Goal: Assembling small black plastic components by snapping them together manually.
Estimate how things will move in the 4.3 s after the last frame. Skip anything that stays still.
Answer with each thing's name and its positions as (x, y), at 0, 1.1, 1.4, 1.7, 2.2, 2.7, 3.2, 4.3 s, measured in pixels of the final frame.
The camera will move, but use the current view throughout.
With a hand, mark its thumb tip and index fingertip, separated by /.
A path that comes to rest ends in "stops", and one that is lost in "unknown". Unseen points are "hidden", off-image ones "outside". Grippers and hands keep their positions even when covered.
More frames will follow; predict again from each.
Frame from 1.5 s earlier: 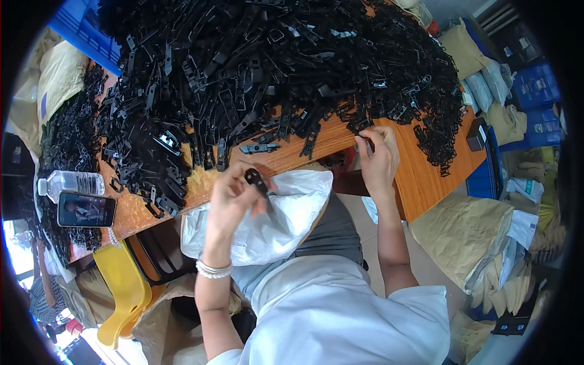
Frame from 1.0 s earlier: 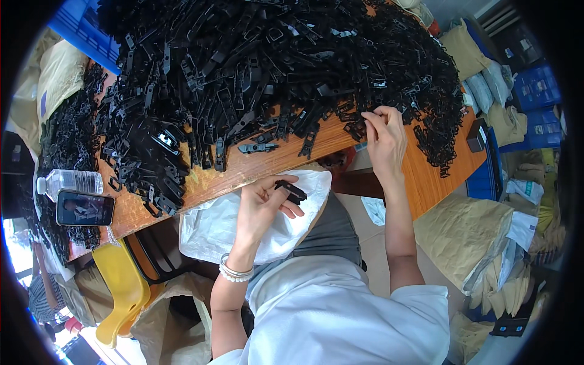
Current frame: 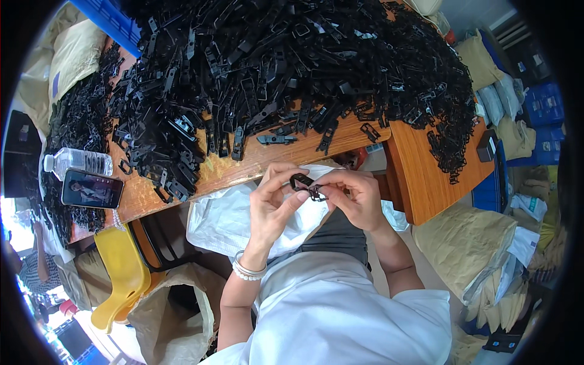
black plastic buckle frame: (300, 182) (303, 184) (305, 185) (311, 188) (344, 166) (308, 173) (292, 180) (293, 179)
small black plastic insert: (317, 193) (309, 181) (310, 182) hidden hidden hidden hidden hidden
flat black plastic lever: (276, 140) (276, 140) (276, 140) (276, 140) (281, 148) (302, 167) (291, 176) hidden
left hand: (306, 192)/(300, 165) (304, 197)/(298, 170) (304, 195)/(298, 170) (304, 194)/(303, 173) (268, 155)/(262, 140) (285, 166)/(288, 175) (303, 182)/(293, 185) (184, 113)/(187, 103)
right hand: (323, 189)/(318, 180) (317, 194)/(317, 186) (322, 195)/(319, 187) (324, 201)/(323, 185) (356, 175)/(350, 166) (320, 175)/(319, 171) (310, 188)/(313, 181) (308, 181)/(301, 172)

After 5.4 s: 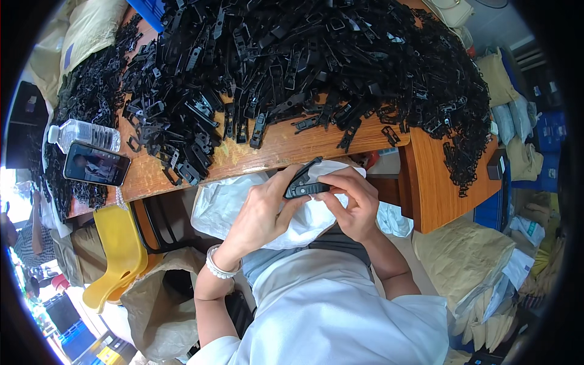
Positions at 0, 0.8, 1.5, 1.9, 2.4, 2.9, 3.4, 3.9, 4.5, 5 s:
black plastic buckle frame: (308, 189) (291, 199) hidden hidden hidden hidden hidden hidden hidden hidden
black plastic buckle frame: hidden hidden (182, 154) (280, 158) (297, 184) (306, 198) (308, 180) (316, 163) (303, 175) (290, 185)
small black plastic insert: (391, 136) (391, 136) (391, 136) (388, 134) (322, 187) (317, 190) hidden hidden hidden hidden
flat black plastic lever: (258, 130) (258, 130) (258, 130) (258, 130) (258, 130) (258, 130) (258, 130) (267, 146) (295, 169) (287, 184)
left hand: (303, 201)/(300, 169) (220, 164)/(218, 161) (179, 144)/(175, 142) (281, 170)/(272, 146) (287, 183)/(306, 184) (285, 189)/(312, 208) (298, 182)/(307, 186) (267, 161)/(256, 151) (292, 185)/(288, 171) (302, 190)/(300, 183)
right hand: (320, 194)/(322, 171) (318, 192)/(309, 184) (322, 188)/(319, 183) (390, 142)/(394, 137) (331, 193)/(326, 187) (327, 201)/(319, 199) (319, 204)/(320, 187) (334, 167)/(330, 160) (315, 178)/(318, 176) (307, 191)/(307, 176)

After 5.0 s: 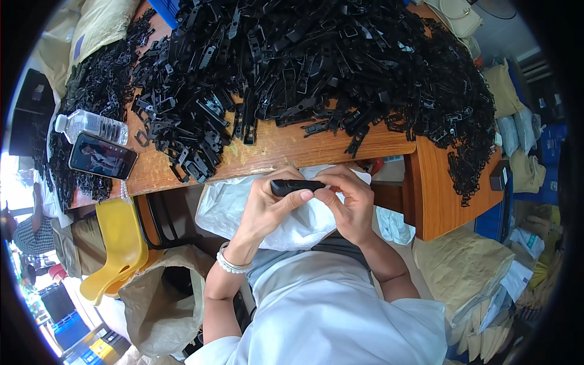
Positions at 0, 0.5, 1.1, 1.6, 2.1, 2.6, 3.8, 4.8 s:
black plastic buckle frame: (297, 187) (317, 178) (314, 172) (315, 170) (318, 169) (319, 168) (305, 197) (320, 190)
long black plastic clip plate: hidden hidden hidden hidden hidden hidden (306, 157) (307, 179)
left hand: (310, 193)/(307, 186) (207, 109)/(215, 103) (215, 110)/(214, 108) (225, 125)/(229, 121) (227, 122)/(226, 120) (219, 109)/(218, 108) (302, 177)/(305, 179) (295, 213)/(305, 171)
right hand: (314, 194)/(315, 179) (334, 181)/(330, 171) (331, 176)/(329, 166) (330, 176)/(327, 166) (335, 172)/(331, 163) (334, 171)/(330, 162) (322, 188)/(314, 178) (330, 190)/(335, 177)

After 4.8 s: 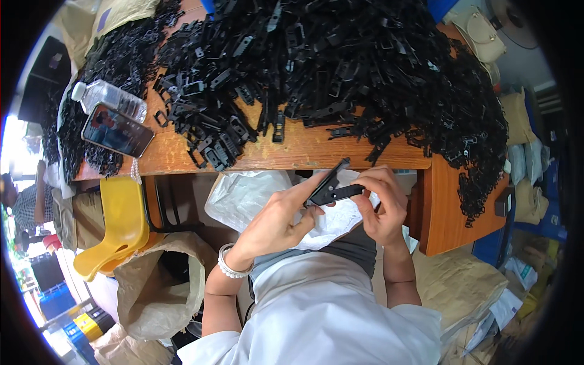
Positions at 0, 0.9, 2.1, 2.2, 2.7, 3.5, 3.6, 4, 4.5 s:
black plastic buckle frame: (339, 193) (325, 199) hidden hidden hidden hidden hidden hidden hidden
long black plastic clip plate: (328, 181) (323, 195) hidden hidden hidden hidden hidden hidden hidden
black plastic buckle frame: hidden hidden hidden (199, 128) (201, 138) (325, 171) (333, 173) (348, 187) (344, 186)
small black plastic insert: hidden hidden hidden hidden hidden (412, 143) (412, 146) (355, 185) (345, 185)
left hand: (312, 212)/(327, 172) (319, 212)/(320, 188) (221, 150)/(207, 142) (219, 142)/(210, 135) (204, 145)/(201, 144) (318, 180)/(322, 153) (325, 170)/(334, 154) (338, 173)/(356, 169) (333, 175)/(350, 174)
right hand: (350, 194)/(356, 182) (338, 201)/(334, 185) (307, 212)/(303, 206) (307, 213)/(303, 207) (316, 213)/(313, 206) (422, 146)/(424, 140) (422, 149)/(425, 143) (366, 184)/(362, 174) (359, 184)/(361, 170)

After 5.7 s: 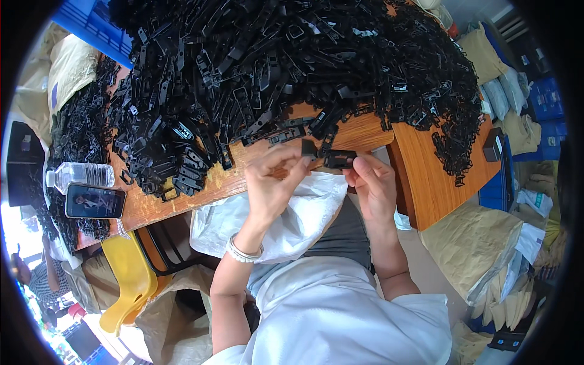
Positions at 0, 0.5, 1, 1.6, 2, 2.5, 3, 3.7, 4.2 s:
black plastic buckle frame: (340, 160) (305, 174) (309, 179) (303, 189) (291, 186) (285, 210) (292, 196) (290, 202) (289, 204)
flat black plastic lever: (308, 150) (302, 170) (308, 177) hidden hidden hidden hidden hidden hidden
long black plastic clip plate: hidden hidden hidden hidden (182, 117) (276, 196) (282, 182) (286, 197) hidden
left hand: (302, 158)/(302, 152) (318, 183)/(315, 178) (304, 184)/(304, 182) (190, 127)/(197, 121) (185, 127)/(184, 115) (261, 196)/(266, 188) (275, 204)/(275, 165) (288, 216)/(281, 189) (247, 184)/(247, 178)
right hand: (358, 161)/(349, 158) (324, 186)/(327, 182) (324, 181)/(321, 168) (319, 187)/(314, 175) (308, 185)/(304, 174) (303, 200)/(292, 188) (309, 192)/(302, 180) (302, 202)/(296, 177) (307, 204)/(299, 192)

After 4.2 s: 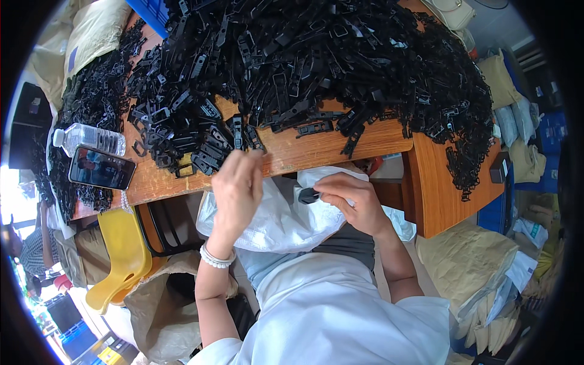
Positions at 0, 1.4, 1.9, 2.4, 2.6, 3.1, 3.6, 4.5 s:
black plastic buckle frame: hidden hidden (181, 126) (271, 160) (286, 168) (313, 179) (313, 185) (320, 165)
small black plastic insert: hidden hidden hidden (380, 127) (381, 134) (327, 177) hidden hidden
left hand: (269, 170)/(271, 165) (177, 146)/(180, 136) (181, 136)/(180, 135) (274, 172)/(268, 142) (285, 179)/(281, 158) (314, 191)/(307, 166) (311, 196)/(308, 174) (230, 108)/(227, 113)
right hand: (325, 198)/(319, 185) (330, 195)/(328, 188) (386, 139)/(386, 130) (387, 134)/(390, 128) (384, 135)/(388, 134) (338, 188)/(338, 178) (324, 197)/(322, 187) (329, 179)/(327, 168)

